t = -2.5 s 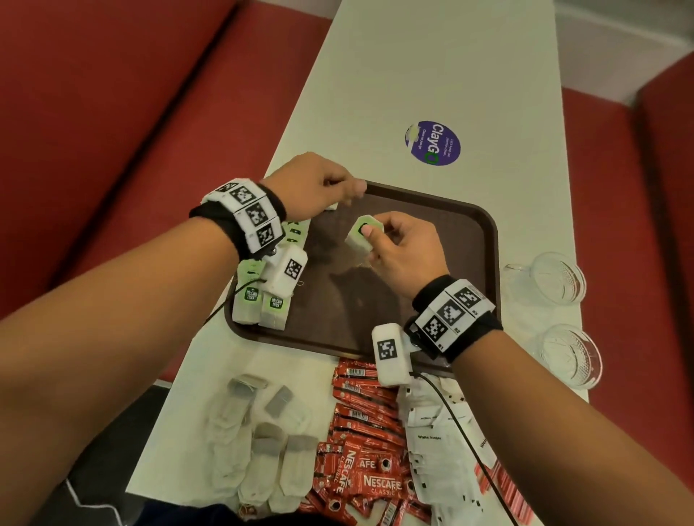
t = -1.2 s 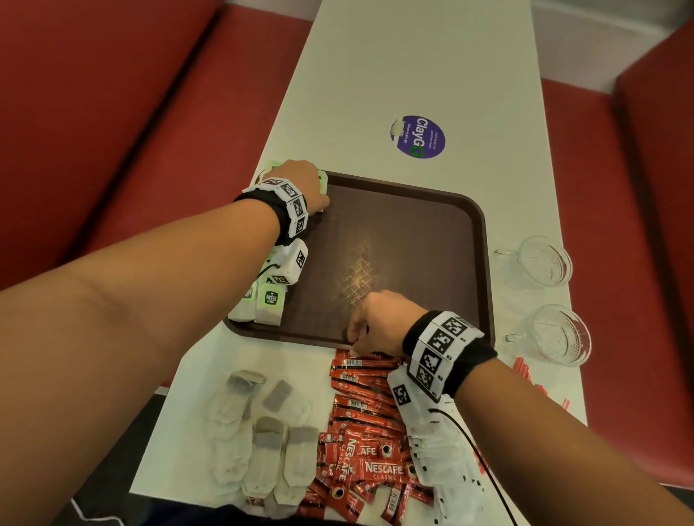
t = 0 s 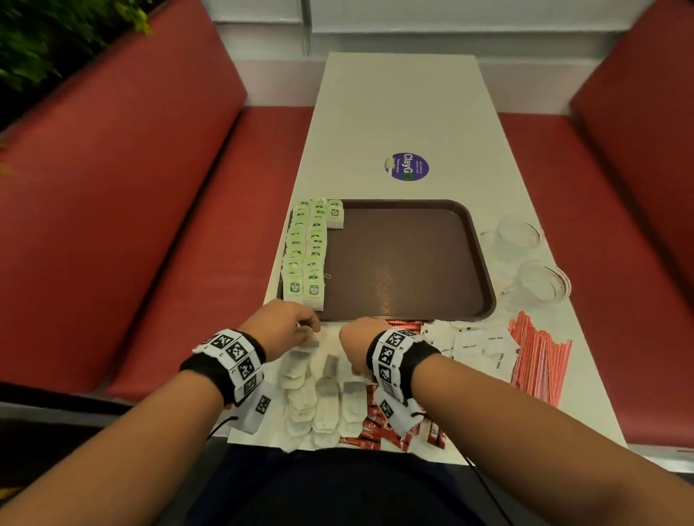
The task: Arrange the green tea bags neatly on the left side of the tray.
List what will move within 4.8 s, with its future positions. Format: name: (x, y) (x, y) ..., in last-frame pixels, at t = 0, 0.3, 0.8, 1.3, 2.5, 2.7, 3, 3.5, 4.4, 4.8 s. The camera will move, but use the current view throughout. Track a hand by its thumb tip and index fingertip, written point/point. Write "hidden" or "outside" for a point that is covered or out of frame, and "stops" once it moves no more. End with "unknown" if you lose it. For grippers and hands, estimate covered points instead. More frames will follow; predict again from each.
green tea bag: (308, 341) (304, 334) (302, 324) (303, 305) (337, 219) (338, 219) hidden hidden hidden hidden
green tea bag: (329, 365) (329, 365) (328, 352) hidden (365, 251) (366, 253) (364, 247) (366, 232) hidden hidden
left hand: (308, 333)/(316, 332) (307, 337)/(314, 325) (302, 329)/(309, 319) (300, 311)/(305, 300) (337, 212)/(336, 206) (339, 209)/(329, 197) (347, 217)/(334, 213) (365, 229)/(361, 226) (350, 219)/(332, 214) (355, 225)/(342, 223)
right hand: (361, 367)/(362, 358) (362, 354)/(358, 352) (335, 351)/(340, 334) (329, 328)/(331, 325) (374, 249)/(367, 242) (372, 250)/(363, 239) (370, 246)/(364, 231) (369, 236)/(378, 218) (348, 355)/(348, 342) (348, 390)/(350, 386)

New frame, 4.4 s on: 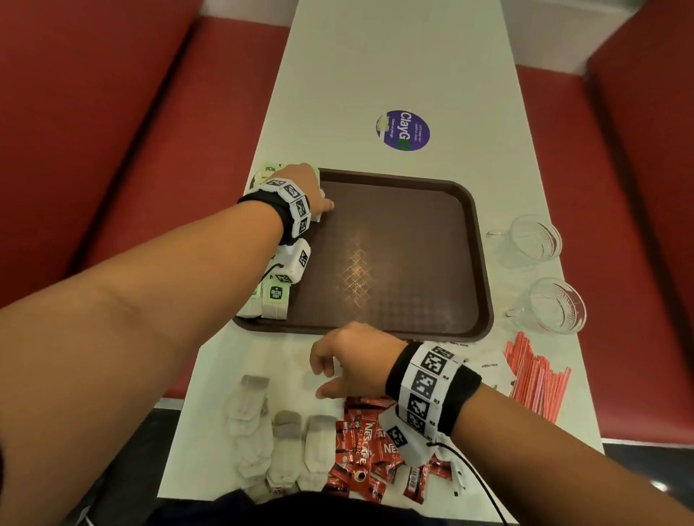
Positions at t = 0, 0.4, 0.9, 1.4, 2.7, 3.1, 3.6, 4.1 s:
bunch of green tea bags: (285, 448) (285, 448) (276, 459) (278, 405) (301, 325) (310, 304) (334, 285) (344, 283)
green tea bag: hidden hidden hidden hidden hidden hidden (295, 271) (309, 216)
left hand: (328, 200)/(305, 192) (334, 219)/(317, 214) (245, 503)/(258, 445) (260, 450)/(266, 395) (287, 338)/(277, 336) (295, 313)/(290, 309) (293, 266)/(292, 266) (311, 204)/(308, 193)
right hand: (315, 394)/(316, 373) (312, 438)/(316, 430) (304, 496)/(325, 458) (298, 434)/(304, 404) (320, 320)/(322, 318) (297, 313)/(307, 298) (327, 290)/(336, 287) (336, 286)/(346, 281)

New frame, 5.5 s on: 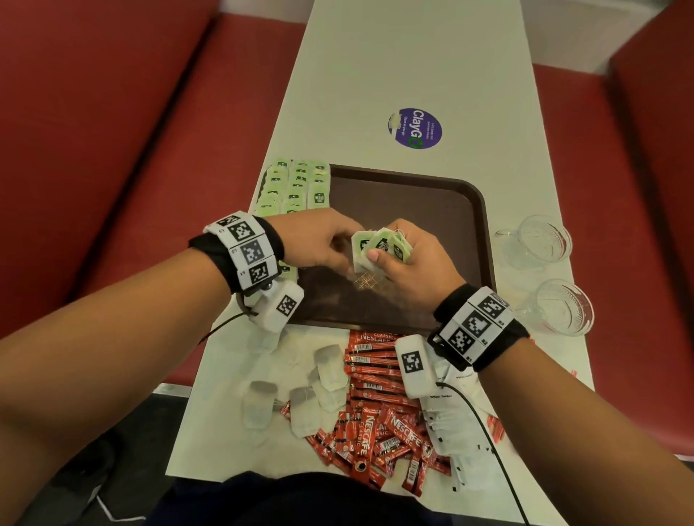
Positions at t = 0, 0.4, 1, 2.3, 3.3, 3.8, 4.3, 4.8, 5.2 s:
bunch of green tea bags: (380, 248) (389, 247) (374, 247) (373, 257) (386, 246) (391, 241) (359, 242) (372, 239) (380, 243)
green tea bag: hidden (351, 251) (329, 232) (318, 214) hidden hidden hidden hidden hidden
green tea bag: hidden hidden hidden hidden (359, 246) (328, 235) (316, 236) (305, 226) (312, 220)
left hand: (355, 274)/(368, 258) (354, 264)/(343, 255) (339, 238)/(336, 245) (318, 201)/(301, 193) (366, 241)/(359, 235) (336, 218)/(340, 219) (329, 233)/(327, 226) (309, 214)/(310, 211) (315, 211)/(305, 206)
right hand: (369, 249)/(378, 246) (377, 250)/(385, 249) (369, 250)/(368, 241) (370, 254)/(366, 250) (372, 243)/(374, 237) (370, 250)/(380, 245) (327, 244)/(335, 246) (340, 231)/(357, 235) (353, 234)/(364, 242)

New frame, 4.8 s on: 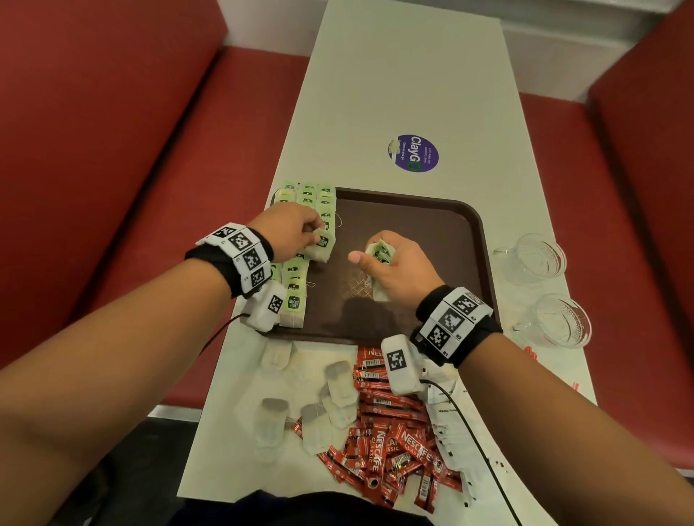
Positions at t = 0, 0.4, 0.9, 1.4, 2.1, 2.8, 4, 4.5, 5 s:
bunch of green tea bags: (381, 257) (388, 261) (390, 264) (388, 263) (431, 263) (409, 268) (384, 270) (378, 266) (376, 263)
green tea bag: hidden hidden hidden (396, 314) (407, 312) (382, 270) (323, 246) (325, 256) hidden
left hand: (318, 234)/(318, 231) (322, 231)/(312, 227) (342, 228)/(318, 222) (379, 228)/(359, 238) (401, 317)/(382, 307) (387, 279)/(381, 266) (321, 230)/(315, 225) (341, 238)/(320, 233) (359, 255)/(365, 253)
right hand: (351, 250)/(366, 254) (362, 252)/(372, 260) (361, 266)/(376, 258) (369, 270)/(370, 256) (423, 270)/(414, 262) (382, 273)/(387, 275) (374, 267)/(377, 264) (367, 261)/(369, 267) (355, 266)/(369, 253)

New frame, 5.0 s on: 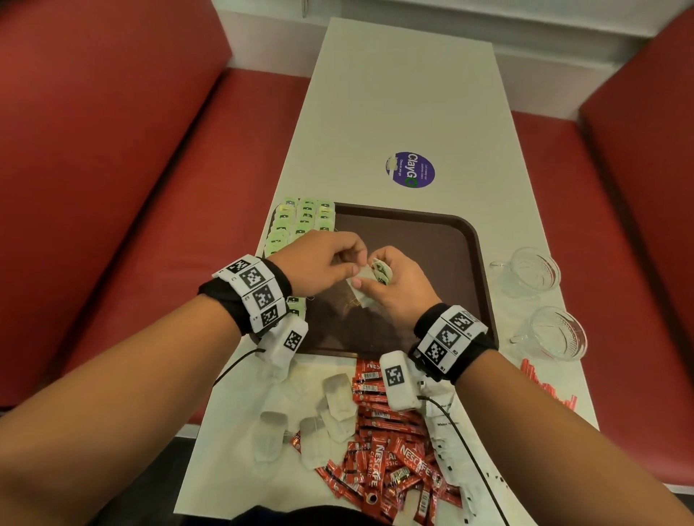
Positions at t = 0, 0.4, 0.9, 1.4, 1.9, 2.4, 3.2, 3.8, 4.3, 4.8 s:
bunch of green tea bags: (374, 277) (392, 271) (374, 275) (385, 269) (386, 273) (386, 283) (386, 290) (371, 282) hidden hidden
green tea bag: hidden (356, 287) (351, 273) (319, 283) (322, 271) (324, 277) hidden hidden hidden hidden
green tea bag: hidden hidden hidden hidden hidden hidden (349, 279) (332, 265) (321, 274) hidden
left hand: (357, 269)/(363, 267) (344, 285)/(361, 274) (353, 261)/(350, 264) (319, 267)/(324, 263) (325, 250)/(319, 241) (343, 253)/(330, 248) (348, 270)/(351, 275) (328, 257)/(328, 257) (311, 260)/(307, 253) (331, 267)/(317, 249)
right hand: (354, 279)/(367, 266) (377, 269)/(369, 271) (353, 281)/(354, 284) (380, 273)/(365, 283) (378, 275)/(368, 288) (383, 288)/(367, 289) (354, 294)/(361, 275) (350, 278)/(347, 280) (385, 285)/(369, 285) (371, 285)/(370, 278)

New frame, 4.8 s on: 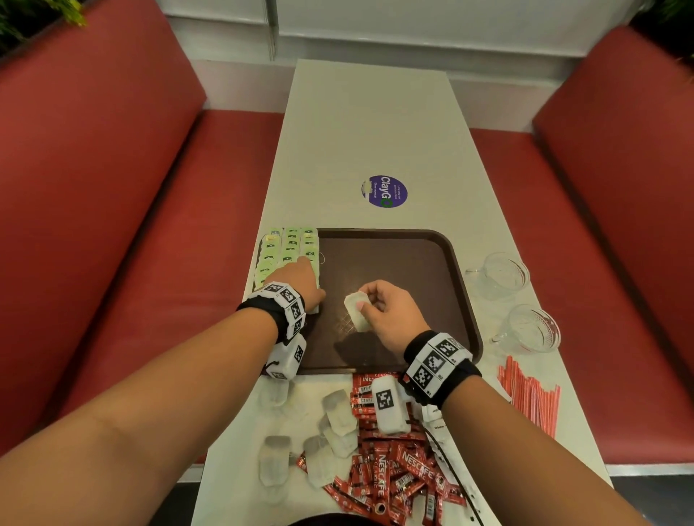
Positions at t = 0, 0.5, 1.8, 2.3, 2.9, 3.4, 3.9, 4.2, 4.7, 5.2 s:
green tea bag: (357, 310) (348, 312) (311, 310) (309, 311) (309, 311) (309, 311) (309, 311) (309, 311) hidden hidden
green tea bag: (273, 393) (273, 393) (273, 393) hidden hidden (282, 381) (305, 348) (308, 330) (313, 313) (308, 316)
green tea bag: (339, 412) (339, 412) (339, 412) (339, 412) (333, 423) (328, 404) (333, 346) (331, 333) (348, 320) (347, 326)
left hand: (320, 289)/(304, 274) (339, 305)/(350, 297) (307, 295)/(302, 280) (324, 292)/(305, 281) (285, 418)/(282, 389) (283, 382)/(285, 379) (306, 345)/(311, 345) (314, 325)/(319, 326) (313, 306)/(317, 304) (309, 305)/(307, 293)
right hand: (358, 302)/(357, 295) (346, 294)/(347, 285) (366, 371)/(362, 366) (364, 371)/(363, 366) (343, 451)/(326, 414) (335, 398)/(327, 399) (326, 345)/(315, 337) (314, 343)/(320, 338) (343, 326)/(332, 316) (347, 329)/(344, 327)

